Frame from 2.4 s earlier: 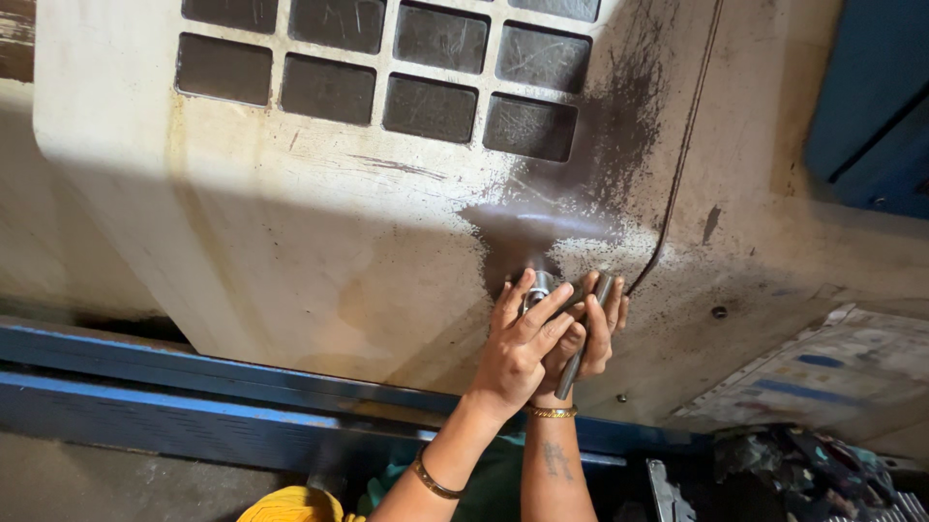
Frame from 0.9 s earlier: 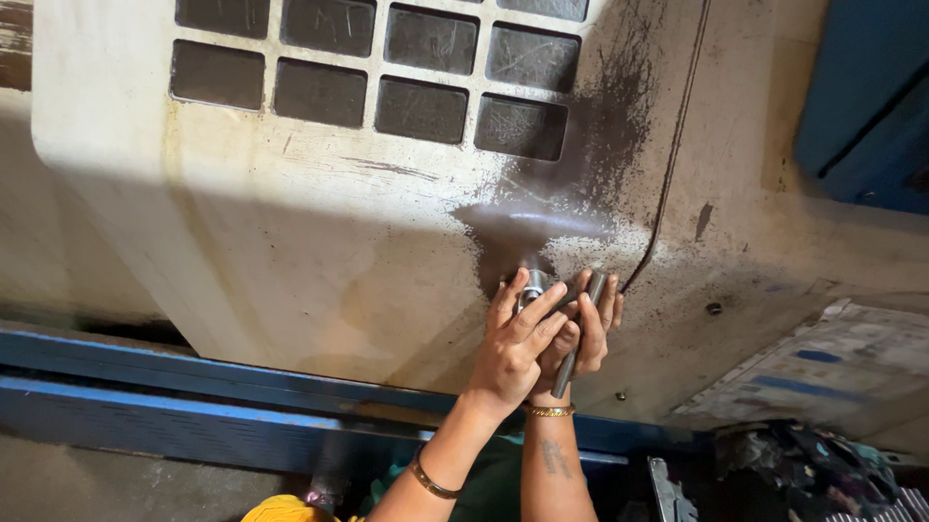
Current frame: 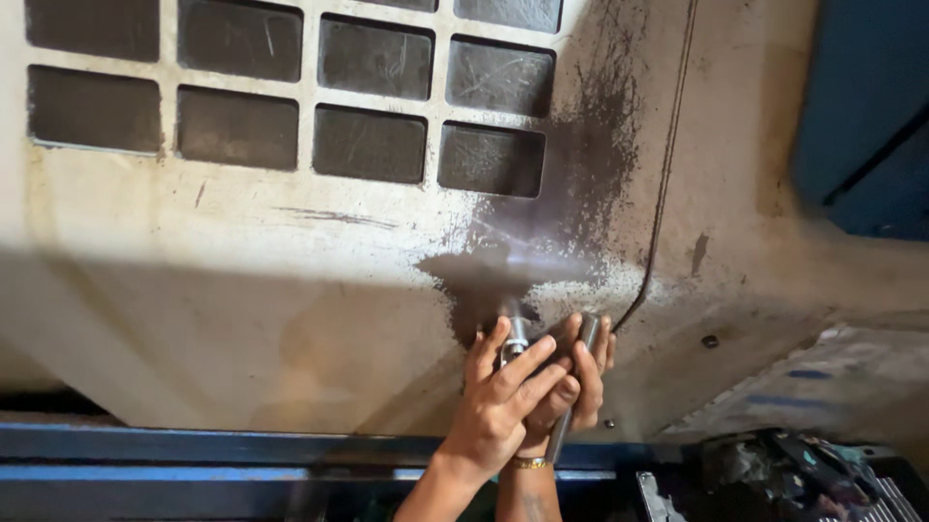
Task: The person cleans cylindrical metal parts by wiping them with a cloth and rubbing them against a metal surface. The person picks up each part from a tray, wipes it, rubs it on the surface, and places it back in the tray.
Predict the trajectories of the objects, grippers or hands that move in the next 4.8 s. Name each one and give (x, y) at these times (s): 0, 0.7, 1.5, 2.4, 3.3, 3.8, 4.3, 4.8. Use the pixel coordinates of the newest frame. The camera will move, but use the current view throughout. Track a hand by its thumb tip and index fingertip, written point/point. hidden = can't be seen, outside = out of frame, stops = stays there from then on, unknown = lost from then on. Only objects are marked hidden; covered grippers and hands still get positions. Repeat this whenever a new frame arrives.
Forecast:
sliding machine door with window grid: (312, 229) (314, 222) (260, 225) (113, 214) (61, 214) (68, 219) stops
steel rod: (572, 389) (574, 374) (533, 380) (670, 396) (470, 170) (505, 177) (502, 173) (481, 166)
left hand: (548, 392)/(561, 371) (538, 386)/(557, 370) (499, 363)/(505, 342) (353, 369)/(356, 330) (348, 378)/(361, 347) (350, 378)/(364, 347) (350, 377)/(368, 349) (346, 371)/(365, 343)
right hand: (569, 378)/(575, 329) (570, 373)/(574, 329) (506, 364)/(516, 335) (628, 410)/(561, 352) (468, 167)/(452, 151) (544, 169)/(501, 171) (526, 150)/(489, 162) (465, 179)/(505, 158)

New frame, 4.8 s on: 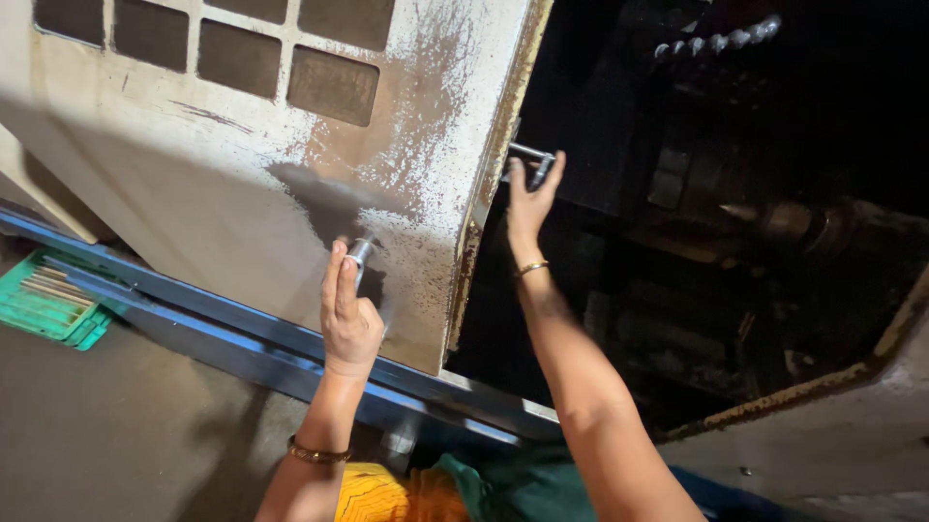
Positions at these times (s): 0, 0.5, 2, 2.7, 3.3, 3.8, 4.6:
sliding machine door with window grid: (199, 135) (204, 137) (213, 126) (287, 140) (324, 166) (408, 185) (445, 210)
steel rod with machined tip: (539, 174) (523, 173) (518, 179) outside outside (755, 464) (657, 471)
left hand: (347, 289)/(347, 259) (349, 290)/(352, 262) (349, 276)/(344, 251) (370, 284)/(367, 245) (413, 314)/(413, 274) (527, 352)/(538, 322) (593, 443)/(603, 407)
right hand: (517, 163)/(561, 147) (494, 170)/(549, 146) (494, 192)/(541, 149) outside outside (759, 449)/(751, 415) (665, 468)/(679, 437)

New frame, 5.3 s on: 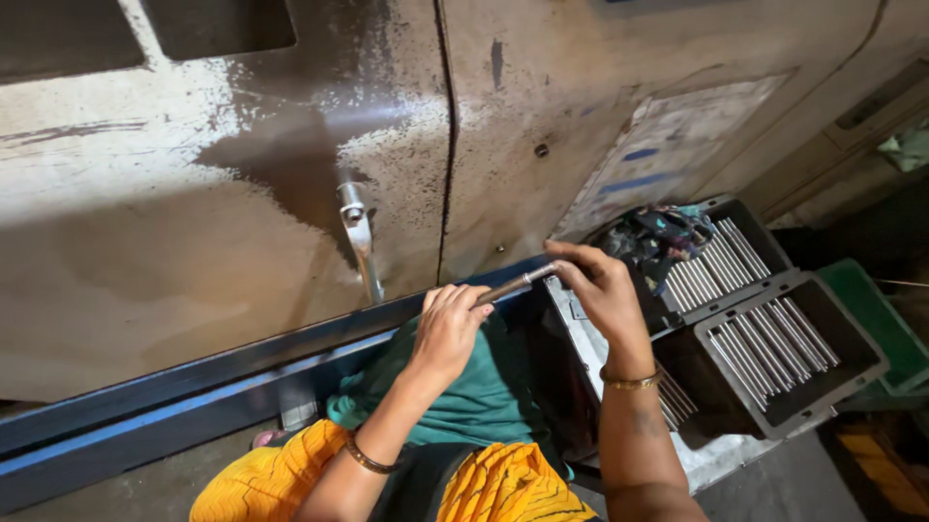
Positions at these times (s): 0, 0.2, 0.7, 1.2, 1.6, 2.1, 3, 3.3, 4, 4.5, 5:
steel rod with machined tip: (515, 284) (515, 284) (804, 398) (514, 292) (537, 298) (544, 297) (710, 246) (727, 235) (720, 251) hidden hidden
dark floral rag: (656, 238) (656, 238) (656, 238) (656, 238) (656, 238) (656, 238) (656, 238) (656, 238) (656, 238) (641, 226) (623, 235)
left hand: (489, 308)/(487, 293) (495, 307)/(494, 295) (502, 317)/(511, 297) (515, 307)/(506, 276) (556, 315)/(539, 286) (551, 288)/(546, 286) (643, 311)/(662, 276) (647, 310)/(647, 265) (650, 309)/(647, 267) (615, 305)/(614, 295) (579, 325)/(599, 316)
right hand: (557, 267)/(553, 249) (538, 297)/(535, 263) (754, 368)/(754, 354) (515, 297)/(508, 284) (524, 301)/(520, 288) (534, 300)/(530, 287) (711, 261)/(712, 237) (722, 247)/(724, 222) (729, 249)/(732, 240) (619, 232)/(647, 220) (646, 215)/(657, 224)

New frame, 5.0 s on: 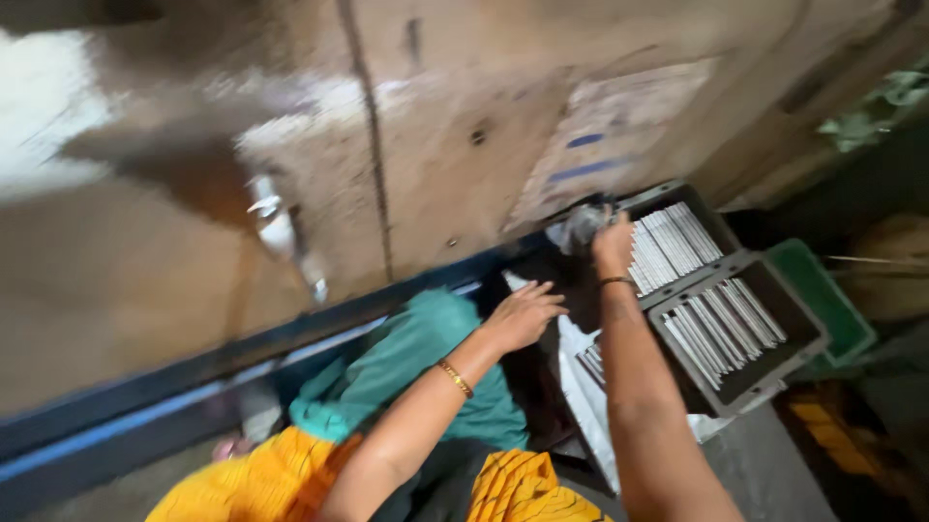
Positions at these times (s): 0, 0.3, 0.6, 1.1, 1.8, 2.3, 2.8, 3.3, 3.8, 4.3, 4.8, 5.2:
dark floral rag: (584, 226) (600, 219) (516, 300) (516, 300) (516, 300) (516, 300) (516, 300) (516, 300) (543, 256) (529, 263) (518, 256) (515, 265)
green cloth: (414, 377) (414, 377) (414, 377) (389, 367) (384, 354) (302, 379) (351, 431) stops
left hand: (544, 318)/(563, 309) (475, 342)/(493, 334) (388, 402)/(396, 390) (359, 459)/(356, 443) (222, 405)/(228, 385) outside outside (384, 478)/(397, 442) (506, 333)/(518, 306) (513, 305)/(524, 281) (514, 303)/(525, 285) (526, 315)/(542, 297)
right hand: (605, 206)/(617, 214) (576, 243)/(626, 213) (486, 311)/(491, 285) (399, 496)/(391, 449) (400, 428)/(399, 418) (447, 388)/(431, 370) (515, 447)/(495, 421) (460, 377)/(443, 329) (517, 281)/(529, 230) (531, 263)/(538, 273) (530, 257)/(539, 249) (562, 287)/(563, 272)

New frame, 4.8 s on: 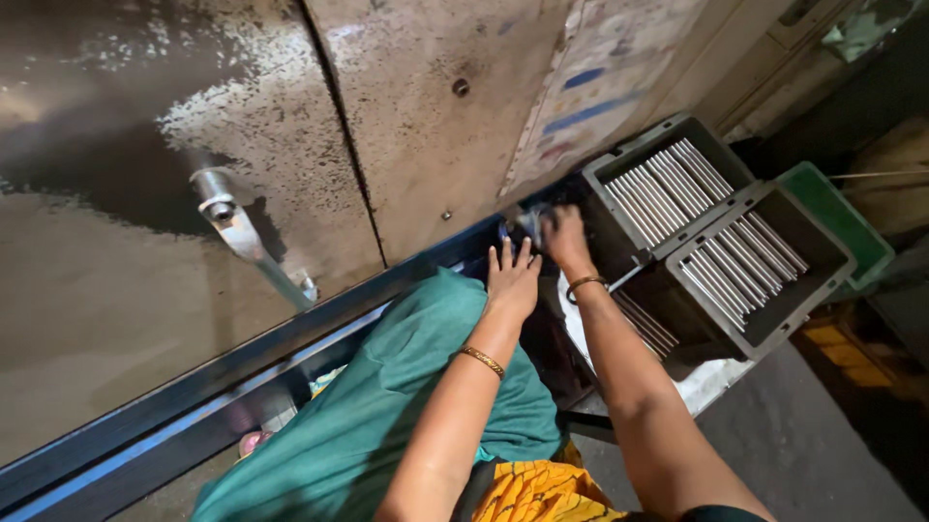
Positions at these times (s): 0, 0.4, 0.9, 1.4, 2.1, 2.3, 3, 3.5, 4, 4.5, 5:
steel rod: hidden hidden hidden (606, 305) (463, 263) (418, 279) (234, 248) (285, 261) (270, 216) (256, 221) (213, 212)
dark floral rag: (528, 226) (527, 236) (520, 264) stops
left hand: (529, 276)/(537, 255) (542, 286)/(557, 266) (533, 296)/(534, 297) (535, 290)/(542, 287) (448, 352)/(452, 310) (419, 377)/(425, 340) (241, 408)/(236, 404) (178, 306)/(139, 293) (171, 209)/(133, 133) (217, 213)/(159, 147) (206, 222)/(120, 167)
right hand: (539, 224)/(547, 215) (578, 252)/(577, 236) (593, 316)/(590, 309) (602, 290)/(601, 276) (485, 206)/(475, 175) (434, 246)/(424, 181) (186, 293)/(265, 72) (233, 302)/(194, 231) (169, 157)/(178, 98) (217, 169)/(257, 139) (132, 190)/(180, 161)

